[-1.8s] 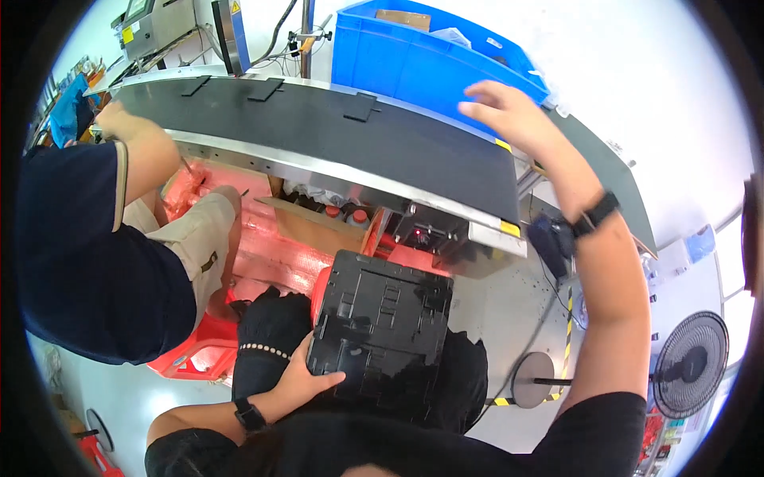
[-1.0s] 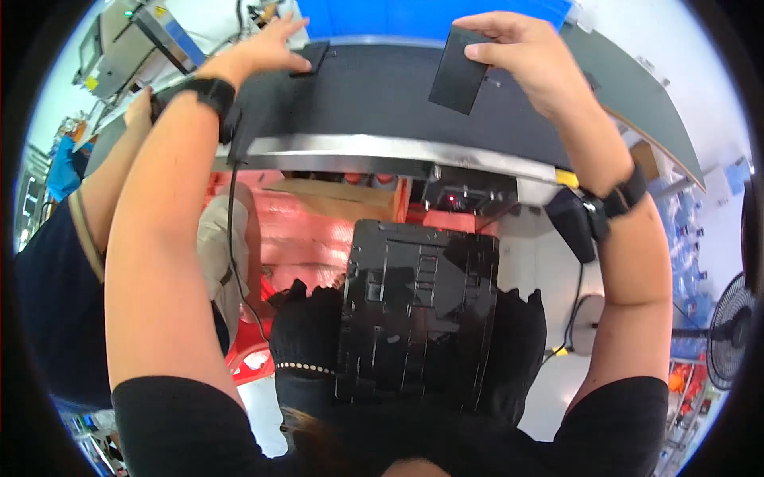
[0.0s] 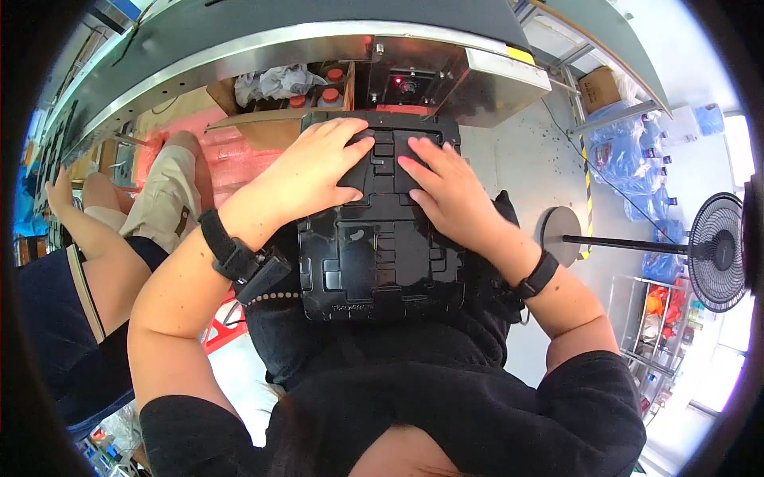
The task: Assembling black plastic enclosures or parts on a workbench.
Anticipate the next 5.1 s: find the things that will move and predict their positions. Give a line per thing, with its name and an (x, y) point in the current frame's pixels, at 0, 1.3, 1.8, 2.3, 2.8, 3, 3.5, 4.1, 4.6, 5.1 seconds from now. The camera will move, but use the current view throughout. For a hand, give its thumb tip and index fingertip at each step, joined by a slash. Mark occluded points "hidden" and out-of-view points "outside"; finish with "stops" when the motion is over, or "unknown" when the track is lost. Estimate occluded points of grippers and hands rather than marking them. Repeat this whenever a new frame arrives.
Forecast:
flat black rectangular battery: hidden hidden outside outside (451, 224) (414, 253) stops
flat black rectangular battery: hidden hidden hidden outside (369, 111) (369, 199) (357, 257) stops
black molded plastic tray: hidden (135, 65) (135, 65) (135, 65) (135, 65) (135, 65) (135, 65) (135, 65) (592, 80) (684, 265)
left hand: (354, 192)/(374, 141) (421, 190)/(432, 161) (417, 180)/(427, 165) outside outside (360, 229)/(400, 148) (361, 286)/(367, 247) (356, 283)/(364, 261) (399, 193)/(415, 157) (446, 157)/(440, 137)
right hand: (421, 191)/(405, 162) (532, 41)/(515, 26) outside outside (465, 217)/(452, 192) (429, 249)/(422, 228) (430, 261)/(418, 211) (485, 210)/(477, 155) (639, 150)/(640, 116) (651, 260)/(654, 248)

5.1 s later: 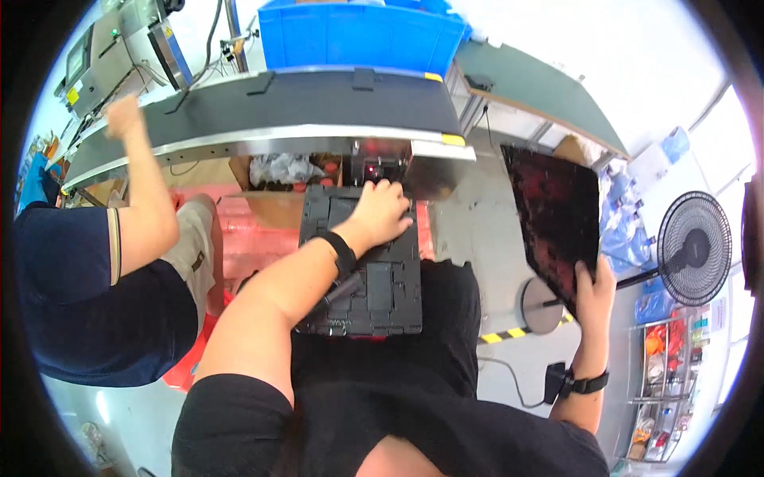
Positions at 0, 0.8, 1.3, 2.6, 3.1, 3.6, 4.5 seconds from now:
black molded plastic tray: (555, 221) (535, 225) (529, 243) (514, 245) (525, 252) (520, 259) (368, 253)
left hand: (406, 222)/(401, 207) (383, 231)/(391, 224) (382, 235)/(392, 221) (386, 217)/(386, 206) (341, 231)/(354, 205) (336, 248)/(344, 218) (327, 236)/(307, 215)
right hand: (584, 264)/(585, 254) (566, 267)/(568, 258) (549, 286)/(551, 276) (533, 288)/(533, 288) (539, 287)/(542, 284) (530, 293)/(537, 267) (405, 259)/(420, 249)

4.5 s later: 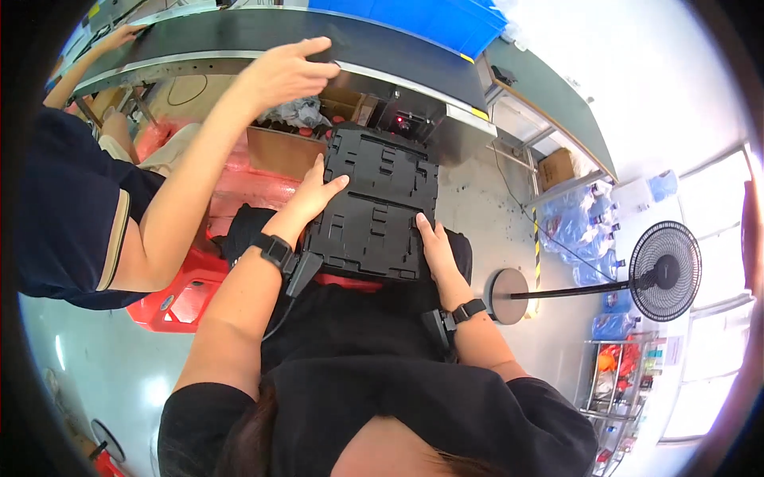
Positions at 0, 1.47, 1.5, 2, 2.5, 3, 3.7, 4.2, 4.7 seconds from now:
black molded plastic tray: (376, 205) (356, 213) (360, 213) (380, 203) (544, 231) (453, 247) (451, 247) (464, 249) (503, 219)
left hand: (345, 179)/(323, 157) (310, 245)/(291, 209) (320, 250)/(299, 211) (335, 257)/(305, 206) (343, 264)/(340, 222) (387, 205)/(396, 180) (379, 201)/(392, 181) (346, 283)/(359, 254) (311, 258)/(297, 235)
right hand: (418, 215)/(428, 210) (372, 186)/(382, 146) (393, 194)/(414, 157) (429, 233)/(444, 210) (530, 269)/(523, 260) (476, 278)/(464, 273) (475, 281)/(466, 277) (480, 280)/(469, 273) (513, 259)/(504, 261)

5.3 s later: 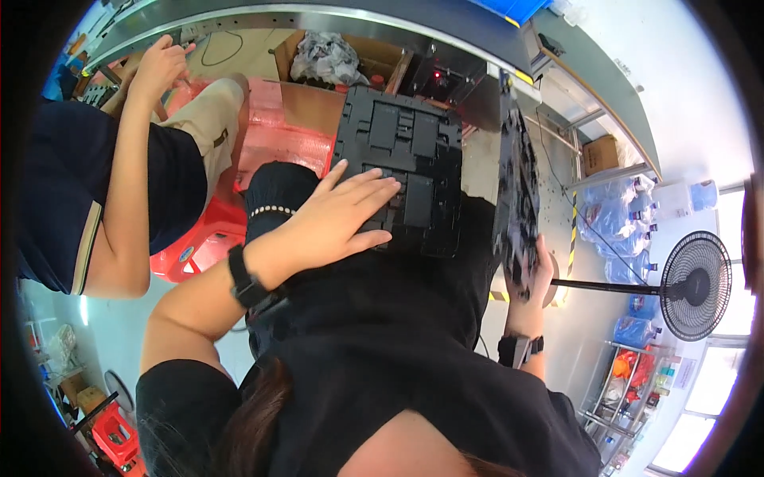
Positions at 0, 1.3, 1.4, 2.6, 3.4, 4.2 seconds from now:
left hand: (381, 235)/(394, 188) (383, 149)/(396, 152) (382, 146)/(394, 153) (358, 210)/(363, 200) (343, 224)/(355, 201) (371, 229)/(383, 204)
right hand: (540, 236)/(529, 229) (465, 128)/(471, 102) (466, 113)/(470, 87) (464, 196)/(469, 173) (435, 217)/(443, 184) (425, 233)/(416, 204)

